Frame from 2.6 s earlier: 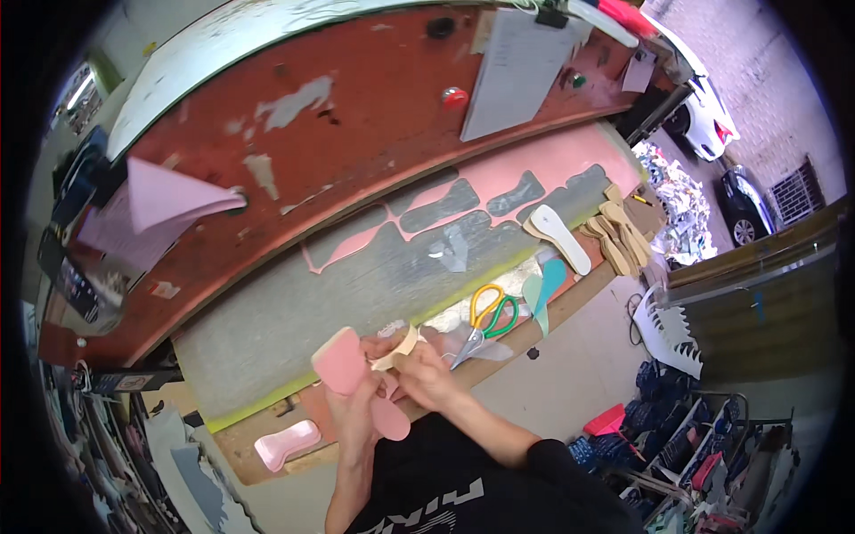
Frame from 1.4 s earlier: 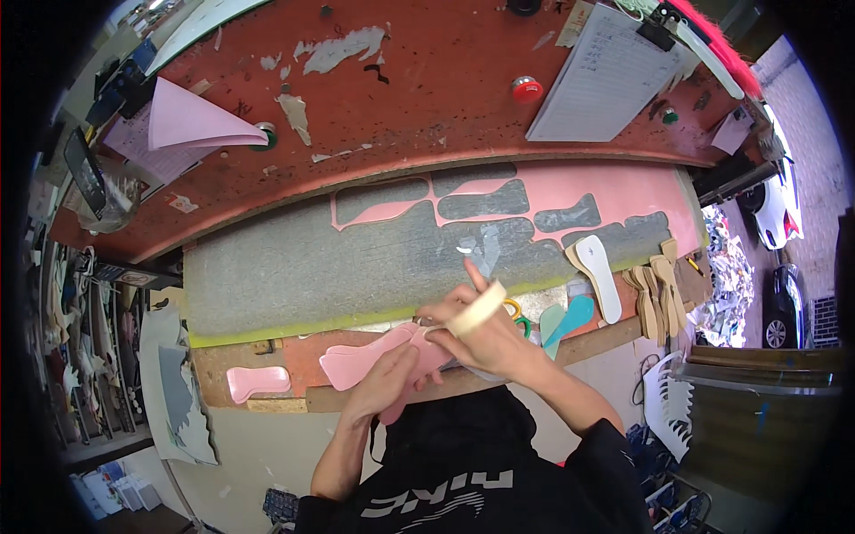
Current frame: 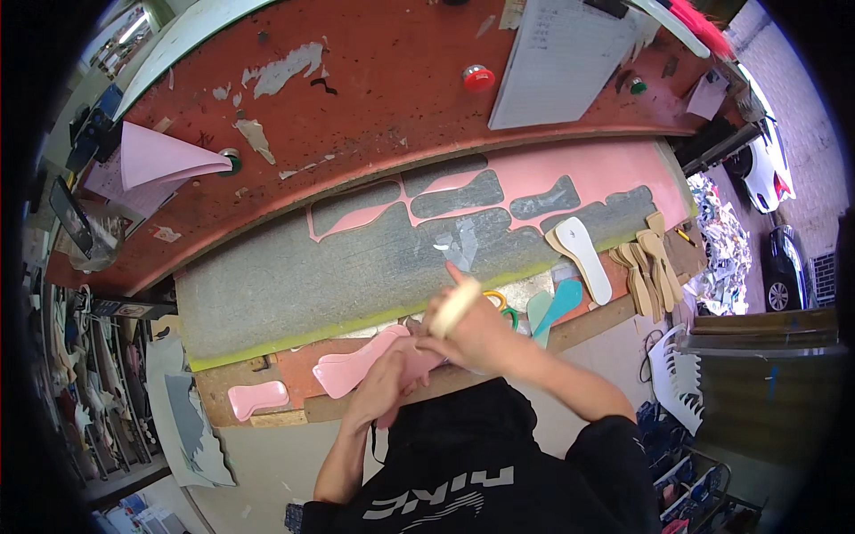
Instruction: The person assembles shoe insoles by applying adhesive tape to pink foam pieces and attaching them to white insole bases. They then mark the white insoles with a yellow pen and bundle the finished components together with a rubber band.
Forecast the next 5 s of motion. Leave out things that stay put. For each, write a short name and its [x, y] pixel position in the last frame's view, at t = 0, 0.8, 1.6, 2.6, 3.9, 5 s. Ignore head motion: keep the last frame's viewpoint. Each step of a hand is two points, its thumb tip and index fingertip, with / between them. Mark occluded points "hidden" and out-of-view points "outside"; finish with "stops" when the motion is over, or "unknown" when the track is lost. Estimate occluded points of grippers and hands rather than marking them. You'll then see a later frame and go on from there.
masking tape roll: [454, 307] [458, 303] [467, 291] [561, 402] [568, 263] [538, 271]
yellow pen: [684, 236] [684, 236] [684, 236] [684, 236] [564, 281] [530, 295]
pink and white insole: [412, 367] [409, 371] [410, 383] [359, 278] [509, 296] [506, 297]
translucent pink film bunch: hidden [446, 408] [454, 365] [486, 417] hidden [565, 274]
left hand: [402, 345]/[427, 341] [422, 343]/[421, 315] [427, 355]/[434, 349] [328, 244]/[348, 237] [502, 301]/[504, 292] [501, 303]/[504, 294]
right hand: [429, 354]/[432, 335] [443, 359]/[449, 351] [441, 336]/[441, 329] [524, 419]/[516, 402] [547, 284]/[546, 271] [513, 290]/[512, 286]

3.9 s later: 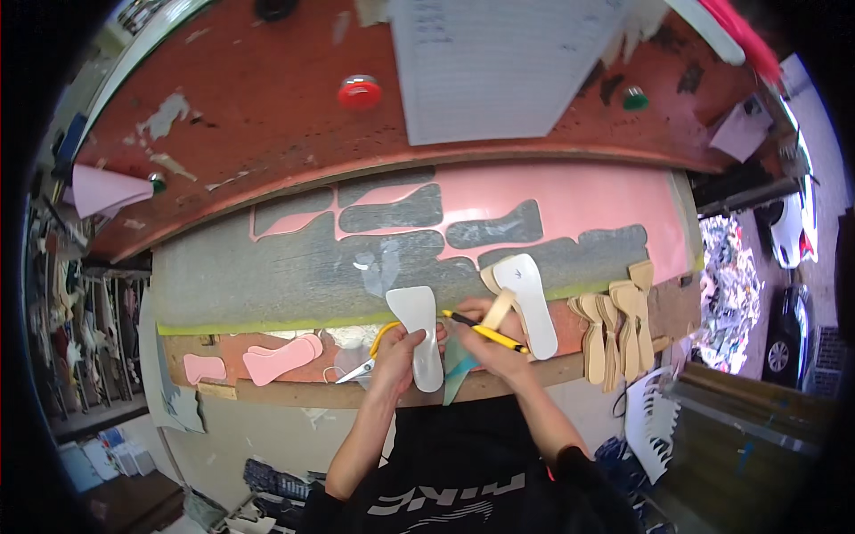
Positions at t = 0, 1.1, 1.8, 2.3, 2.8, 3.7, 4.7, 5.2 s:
masking tape roll: [497, 312] [462, 312] [443, 299] [450, 299] [502, 305] [437, 349] [312, 414] [309, 421]
yellow pen: [486, 332] [450, 332] [430, 320] [440, 318] [491, 319] [367, 348] stops
pink and white insole: [419, 334] [419, 335] [390, 321] [390, 322] [397, 318] [431, 323] stops
pink and white insole: hidden hidden hidden hidden hidden [291, 354] [224, 359] [281, 443]
translucent pink film bunch: hidden [493, 322] [489, 320] [487, 321] hidden hidden [285, 445] [303, 460]
left hand: [424, 332]/[432, 321] [423, 333]/[431, 324] [398, 342]/[384, 305] [400, 340]/[385, 305] [396, 341]/[388, 307] [285, 372]/[260, 349] [229, 370]/[230, 353] [282, 454]/[281, 427]
right hand: [464, 331]/[467, 316] [430, 327]/[429, 323] [407, 317]/[408, 314] [413, 315]/[414, 315] [461, 317]/[464, 321] [395, 373]/[416, 358] [283, 426]/[288, 387] [296, 450]/[303, 440]

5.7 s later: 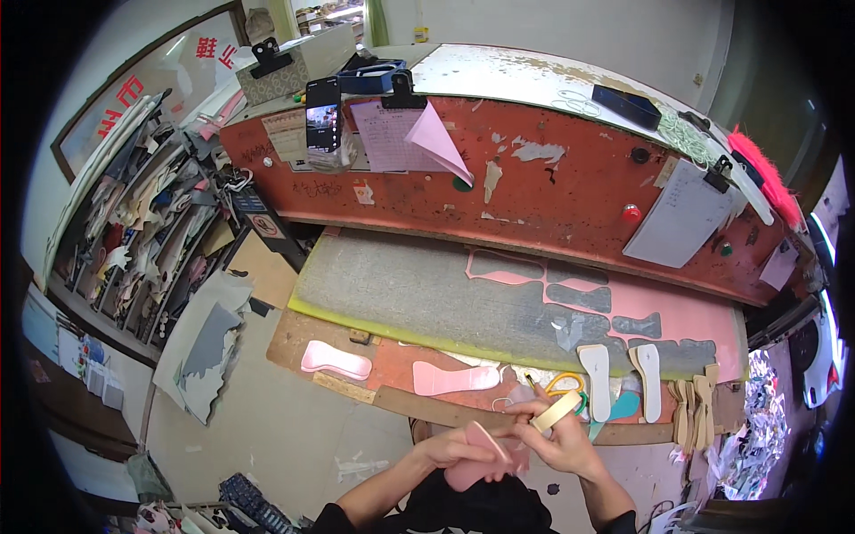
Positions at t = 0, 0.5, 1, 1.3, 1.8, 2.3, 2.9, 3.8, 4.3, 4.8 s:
masking tape roll: [556, 411] [590, 400] [565, 400] [564, 402] [558, 458] [510, 466] [580, 434] [525, 472] [548, 469] [566, 456]
pink and white insole: [477, 455] [475, 437] [500, 449] [498, 455] [495, 459] [476, 431] [504, 463] [472, 423] [440, 318] [436, 329]
pink and white insole: [454, 379] [454, 379] [454, 379] [454, 379] [454, 379] [454, 379] [454, 379] [454, 379] [454, 379] [478, 373]
translucent pink film bunch: [512, 458] [518, 440] [511, 477] [494, 478] [504, 485] [473, 474] [517, 471] [470, 449] [492, 495] [499, 478]
left hand: [494, 456]/[509, 465] [489, 429]/[498, 434] [514, 427]/[528, 428] [523, 447]/[530, 455] [507, 441]/[518, 436] [460, 390]/[486, 391] [516, 438]/[530, 435] [463, 387]/[479, 388] [454, 347]/[453, 319] [479, 386]/[481, 354]
right hand: [518, 432]/[511, 414] [555, 421]/[557, 412] [528, 439]/[530, 431] [533, 435]/[537, 424] [517, 447]/[517, 440] [485, 480]/[490, 471] [543, 447]/[542, 434] [487, 475]/[487, 470] [517, 499]/[517, 496] [532, 484]/[534, 480]

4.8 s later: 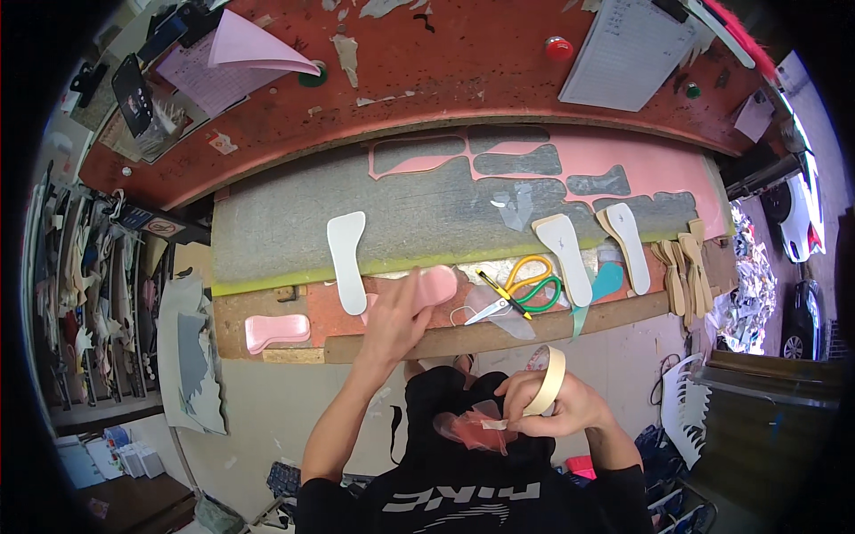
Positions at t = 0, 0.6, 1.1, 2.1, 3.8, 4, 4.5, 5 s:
masking tape roll: [548, 380] [531, 346] [520, 379] [528, 386] [538, 380] [505, 396] [530, 315] [499, 322]
pink and white insole: [417, 292] [466, 393] [475, 373] [448, 384] [458, 379] [452, 347] [441, 391] [464, 389]
translucent pink film bunch: [474, 427] [527, 394] [490, 432] [473, 415] [478, 401] [461, 382] [489, 415] [483, 409]
left hand: [424, 306]/[411, 269] [405, 391]/[433, 343] [475, 346]/[494, 340] [451, 346]/[474, 342] [464, 342]/[481, 343] [438, 310]/[463, 311] [438, 323]/[474, 333] [477, 385]/[482, 389]
right hand: [515, 424]/[516, 420] [502, 368]/[497, 373] [509, 423]/[498, 416] [480, 383]/[477, 372] [487, 373]/[480, 365] [473, 415]/[462, 405] [485, 352]/[491, 342] [480, 367]/[480, 349]

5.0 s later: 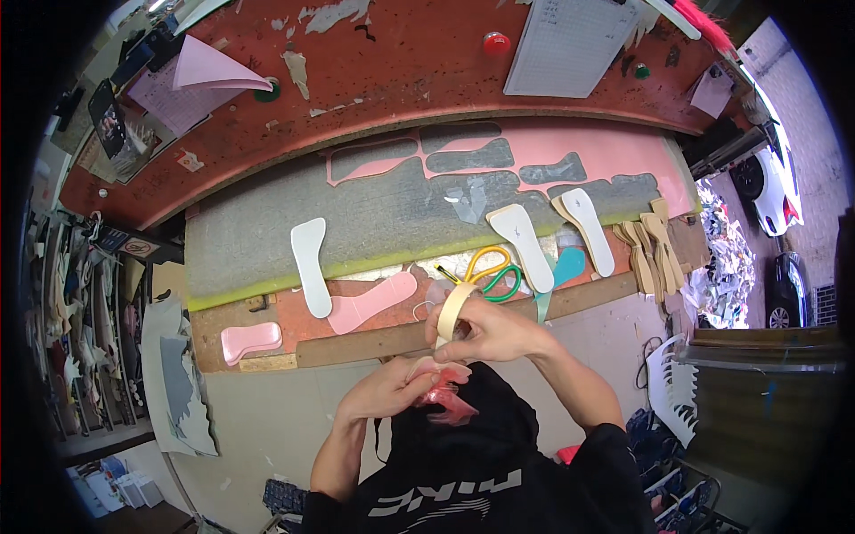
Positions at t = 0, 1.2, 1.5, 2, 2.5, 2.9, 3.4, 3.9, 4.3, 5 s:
masking tape roll: [454, 311] [534, 432] [564, 405] [572, 378] [500, 350] [505, 327] [473, 422] [486, 308] [492, 301] [489, 311]
pink and white insole: [427, 380] [346, 265] [354, 241] stops
pink and white insole: [371, 302] [371, 302] [371, 302] [353, 309] [381, 340] [418, 404] [387, 368] [425, 397] [433, 390] [430, 382]
translucent pink film bunch: [448, 398] [423, 495] [452, 484] [471, 469] [480, 429] [449, 381] [431, 407] [443, 404] [443, 399] [437, 388]
left hand: [439, 375]/[446, 379] [320, 214]/[349, 213] [353, 200]/[339, 192] [410, 297]/[405, 270] [416, 322]/[404, 299] [384, 392]/[398, 372] [377, 327]/[375, 317] [448, 362]/[460, 356] [452, 361]/[461, 350] [438, 345]/[452, 332]
right hand: [439, 357]/[438, 340] [520, 497]/[521, 499] [528, 476]/[544, 468] [541, 447]/[557, 435] [489, 362]/[484, 344] [469, 370]/[465, 365] [470, 464]/[446, 462] [457, 349]/[454, 335] [469, 341]/[462, 326] [455, 333]/[451, 326]

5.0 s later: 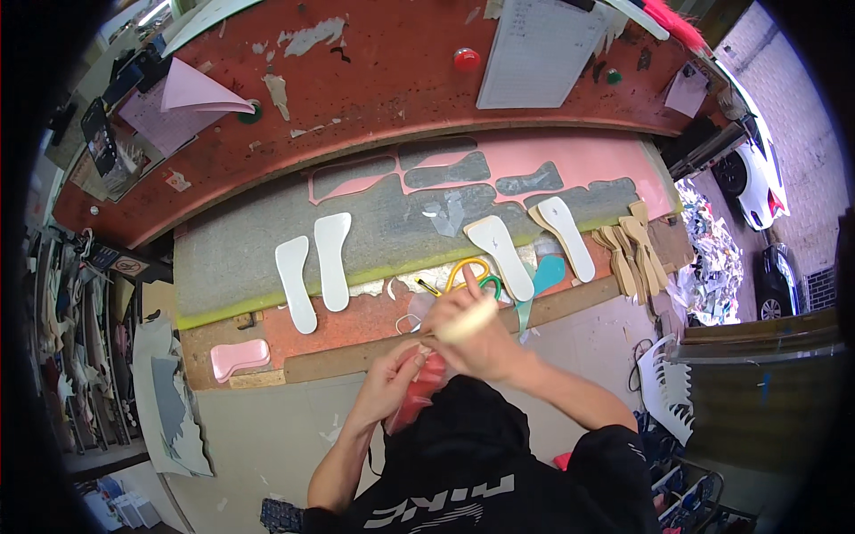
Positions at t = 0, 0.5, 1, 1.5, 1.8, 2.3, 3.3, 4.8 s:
masking tape roll: [468, 319] [458, 391] [460, 323] [451, 318] [483, 359] [450, 407] [472, 393] [245, 360]
pink and white insole: [412, 388] [397, 368] [378, 411] [415, 383] [409, 375] [393, 339] [372, 236] [274, 263]
small pink insole stack: [240, 358] [240, 358] [240, 358] [240, 358] [240, 358] [240, 358] [240, 358] [221, 346]
translucent pink film bunch: [421, 396] [404, 400] [437, 423] [441, 390] [428, 392] [411, 393] [366, 465] [218, 376]
left hand: [420, 355]/[434, 342] [372, 323]/[403, 325] [399, 333]/[412, 329] [428, 381]/[436, 380] [407, 360]/[428, 359] [372, 293]/[400, 291] [405, 244]/[383, 217] [208, 343]/[204, 330]
right hand: [436, 342]/[431, 335] [426, 412]/[415, 404] [422, 368]/[426, 361] [433, 364]/[432, 352] [426, 369]/[422, 362] [440, 443]/[432, 437] [427, 448]/[430, 450] [236, 396]/[235, 390]

